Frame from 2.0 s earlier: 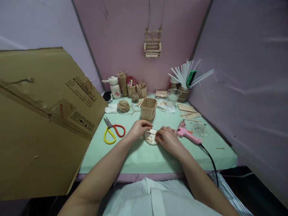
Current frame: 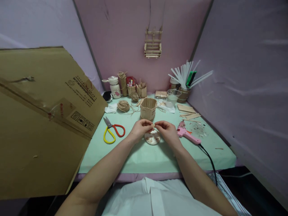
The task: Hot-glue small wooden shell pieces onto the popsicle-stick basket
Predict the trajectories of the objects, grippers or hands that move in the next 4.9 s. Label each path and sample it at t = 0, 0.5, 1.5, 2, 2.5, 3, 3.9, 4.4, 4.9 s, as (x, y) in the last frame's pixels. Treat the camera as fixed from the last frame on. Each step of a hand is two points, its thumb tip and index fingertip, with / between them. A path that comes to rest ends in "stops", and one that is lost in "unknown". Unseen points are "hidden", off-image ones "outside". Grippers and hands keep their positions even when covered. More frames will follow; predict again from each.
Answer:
left hand: (157, 125)/(153, 124) (156, 125)/(152, 124) (152, 122)/(149, 121) (154, 123)/(150, 122) (156, 124)/(152, 123) (152, 122)/(148, 120) (152, 122)/(148, 121) (151, 122)/(148, 121) (154, 121)/(151, 121)
right hand: (155, 125)/(154, 125) (156, 125)/(156, 125) (155, 138)/(153, 142) (156, 124)/(155, 126) (155, 123)/(154, 125) (157, 131)/(155, 133) (152, 135)/(151, 139) (151, 131)/(151, 135) (153, 121)/(153, 122)

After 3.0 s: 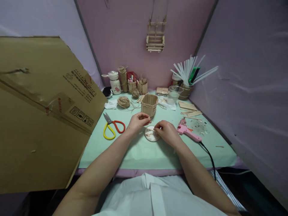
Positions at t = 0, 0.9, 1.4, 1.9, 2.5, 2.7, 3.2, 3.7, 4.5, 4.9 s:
pink hot glue gun: (186, 130) (186, 130) (186, 130) (186, 130) (186, 130) (186, 130) (186, 130) (186, 130) (185, 130) (186, 123)
small wooden shell piece: hidden hidden hidden (154, 120) (154, 119) (155, 119) (155, 120) (160, 127) (160, 147) (160, 147)
left hand: (153, 118)/(149, 117) (153, 119)/(149, 117) (152, 119)/(149, 117) (155, 118)/(151, 117) (156, 117)/(151, 117) (156, 117)/(150, 117) (156, 119)/(152, 119) stops
right hand: (157, 128)/(155, 130) (152, 132)/(151, 136) (151, 128)/(151, 132) (154, 117)/(154, 119) (154, 117)/(155, 120) (155, 117)/(155, 119) (157, 119)/(156, 121) (160, 125)/(161, 128) (186, 131)/(189, 127) (186, 126)/(185, 123)

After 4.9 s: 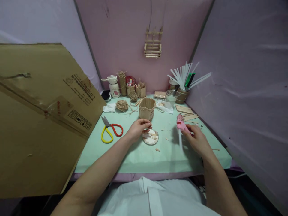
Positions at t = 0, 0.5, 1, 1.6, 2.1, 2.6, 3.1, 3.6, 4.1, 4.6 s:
pink hot glue gun: (182, 126) (175, 129) (174, 130) (174, 130) (174, 130) (173, 131) (188, 133) stops
small wooden shell piece: (158, 150) (158, 150) (158, 150) (158, 150) (158, 150) (158, 150) (158, 150) (157, 149) (155, 128) (151, 123)
right hand: (182, 129)/(182, 126) (177, 132)/(168, 136) (176, 132)/(169, 138) (176, 132)/(169, 138) (176, 132)/(169, 139) (175, 133)/(170, 139) (189, 135)/(192, 131) (158, 147)/(157, 151) (156, 127)/(155, 128) (151, 122)/(151, 122)

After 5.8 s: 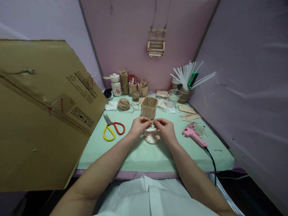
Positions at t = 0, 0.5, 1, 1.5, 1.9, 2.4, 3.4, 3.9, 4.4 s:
pink hot glue gun: (192, 133) (192, 133) (192, 133) (192, 133) (192, 133) (192, 133) (192, 133) (191, 134) (205, 128)
small wooden shell piece: (152, 122) (152, 122) (152, 122) (153, 122) (153, 123) (151, 123) (151, 123) (154, 125) (161, 132)
small wooden shell piece: (153, 122) (154, 121) (154, 122) (154, 122) (154, 123) (154, 123) (154, 124) (157, 125) (164, 132)
left hand: (154, 122)/(151, 122) (154, 120)/(152, 121) (156, 121)/(152, 125) (156, 122)/(153, 125) (155, 122)/(153, 126) (154, 121)/(152, 123) (153, 123)/(151, 124) (153, 126)/(156, 125) (158, 133)/(161, 133)
right hand: (154, 121)/(153, 121) (155, 121)/(155, 123) (153, 121)/(154, 124) (153, 121)/(155, 125) (153, 121)/(154, 126) (155, 122)/(156, 126) (177, 131)/(178, 129) (190, 138)/(194, 133) (203, 130)/(196, 132)

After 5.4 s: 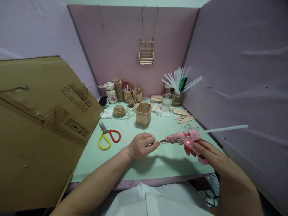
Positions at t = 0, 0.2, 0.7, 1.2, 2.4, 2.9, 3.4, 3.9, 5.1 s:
pink hot glue gun: (190, 141) (189, 141) (190, 142) (186, 136) (169, 150) stops
popsicle-stick basket with twine trim: (144, 113) (144, 113) (144, 113) (144, 113) (142, 115) (136, 114) (137, 115) stops
small wooden shell piece: (160, 143) (160, 143) (160, 143) (150, 130) (136, 120) (133, 112) (134, 112) hidden hidden
small wooden shell piece: (162, 143) (162, 143) (161, 144) (152, 130) (137, 120) (135, 111) (136, 111) hidden hidden
left hand: (156, 144)/(160, 144) (156, 144)/(160, 145) (156, 144)/(160, 144) (148, 131)/(150, 130) (136, 119)/(134, 120) (132, 110)/(133, 113) (134, 110)/(134, 113) unknown
right hand: (190, 141)/(189, 153) (190, 141)/(189, 153) (190, 144)/(190, 154) (186, 138)/(186, 133) (142, 115)/(143, 116) (140, 107)/(141, 110) (141, 109)/(141, 112) (140, 109)/(140, 112) (142, 111)/(143, 113)

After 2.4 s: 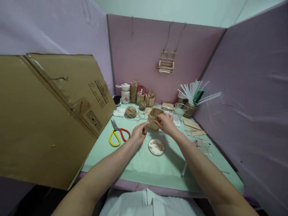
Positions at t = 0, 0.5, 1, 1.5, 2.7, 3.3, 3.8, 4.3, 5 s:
small wooden shell piece: (148, 123) (147, 115) (148, 115) hidden hidden hidden hidden hidden hidden
small wooden shell piece: (149, 123) (149, 114) (150, 115) hidden hidden hidden hidden hidden hidden
left hand: (148, 122)/(146, 123) (147, 113)/(146, 115) (148, 113)/(147, 116) unknown
right hand: (155, 120)/(155, 120) (156, 111)/(154, 114) (156, 113)/(155, 116) (156, 113)/(154, 116) (158, 115)/(156, 117) (157, 116)/(156, 118) (159, 116)/(157, 118) (158, 117)/(156, 119) (159, 115)/(157, 117)

